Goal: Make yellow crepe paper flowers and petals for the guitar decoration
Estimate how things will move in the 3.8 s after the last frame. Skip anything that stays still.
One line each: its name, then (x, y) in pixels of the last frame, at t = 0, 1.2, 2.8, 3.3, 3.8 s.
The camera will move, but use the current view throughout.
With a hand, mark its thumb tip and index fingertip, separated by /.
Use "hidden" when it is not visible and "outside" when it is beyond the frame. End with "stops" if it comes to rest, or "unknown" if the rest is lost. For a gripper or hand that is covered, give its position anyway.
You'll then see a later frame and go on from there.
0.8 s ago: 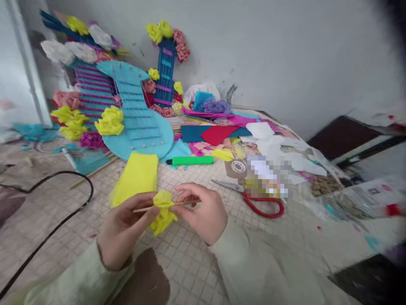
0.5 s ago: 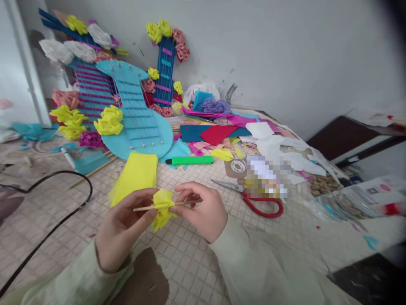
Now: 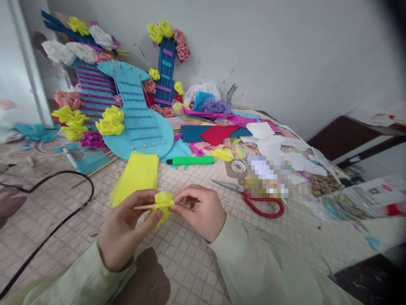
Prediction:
yellow crepe paper flower: (163, 206) (160, 212) (163, 201) (162, 200) (163, 196)
thin wooden stick: (166, 205) (160, 206) (176, 196) stops
right hand: (171, 207)/(175, 206) (170, 209)/(167, 210) (179, 198)/(175, 201) (179, 198)/(175, 198) (175, 199)/(174, 199)

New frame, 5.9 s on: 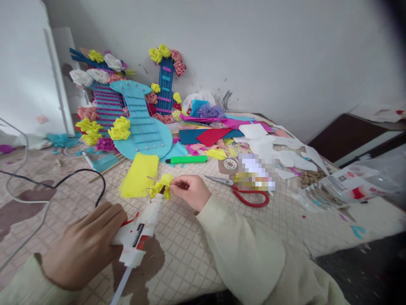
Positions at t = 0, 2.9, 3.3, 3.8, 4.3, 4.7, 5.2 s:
yellow crepe paper flower: (162, 186) (158, 192) (160, 190) (159, 193) stops
thin wooden stick: (170, 184) (166, 186) (168, 186) (167, 189) stops

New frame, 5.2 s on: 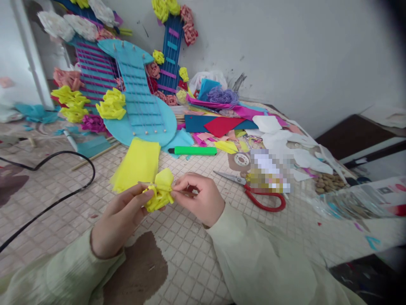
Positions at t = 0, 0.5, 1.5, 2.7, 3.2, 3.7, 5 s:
yellow crepe paper flower: (160, 191) (160, 192) (155, 191) (160, 202) (165, 203) (166, 206) (160, 210)
thin wooden stick: (171, 188) (172, 189) (168, 189) (182, 189) (174, 187) (169, 191) (169, 190)
left hand: (154, 191)/(151, 190) (160, 200)/(159, 189) (159, 191)/(156, 189) (167, 203)/(166, 198) (171, 208)/(166, 207) (166, 205)/(162, 211) (164, 198)/(168, 195)
right hand: (174, 193)/(175, 196) (171, 198)/(176, 201) (170, 197)/(171, 193) (169, 207)/(170, 202) (171, 195)/(179, 200) (172, 195)/(178, 201) (176, 190)/(178, 198)

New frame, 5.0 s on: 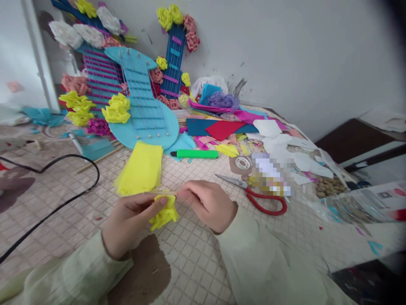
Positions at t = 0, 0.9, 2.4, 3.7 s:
left hand: (168, 201)/(171, 197) (170, 205)/(173, 197) (172, 207)/(169, 188) (170, 207)/(169, 196)
right hand: (180, 193)/(182, 201) (184, 198)/(166, 199) (175, 199)/(173, 195) (176, 198)/(174, 195)

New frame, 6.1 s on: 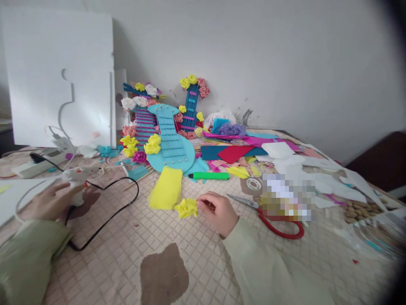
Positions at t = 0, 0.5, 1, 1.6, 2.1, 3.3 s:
white hot glue gun: hidden hidden (163, 248) (170, 243) stops

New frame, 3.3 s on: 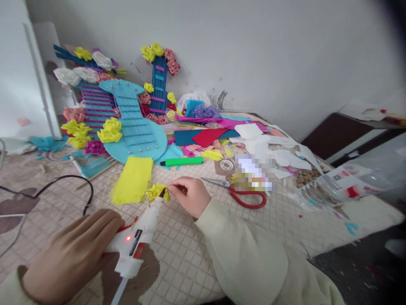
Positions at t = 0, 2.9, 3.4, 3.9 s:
yellow crepe paper flower: (158, 192) (161, 191) (183, 170) (231, 162)
thin wooden stick: (170, 187) (175, 185) (197, 166) (242, 161)
white hot glue gun: (135, 238) outside hidden hidden
left hand: (118, 242)/(123, 229) (24, 188)/(11, 203) unknown
right hand: (170, 188)/(166, 191) (174, 186)/(170, 189) (196, 168)/(192, 169) (240, 159)/(239, 165)

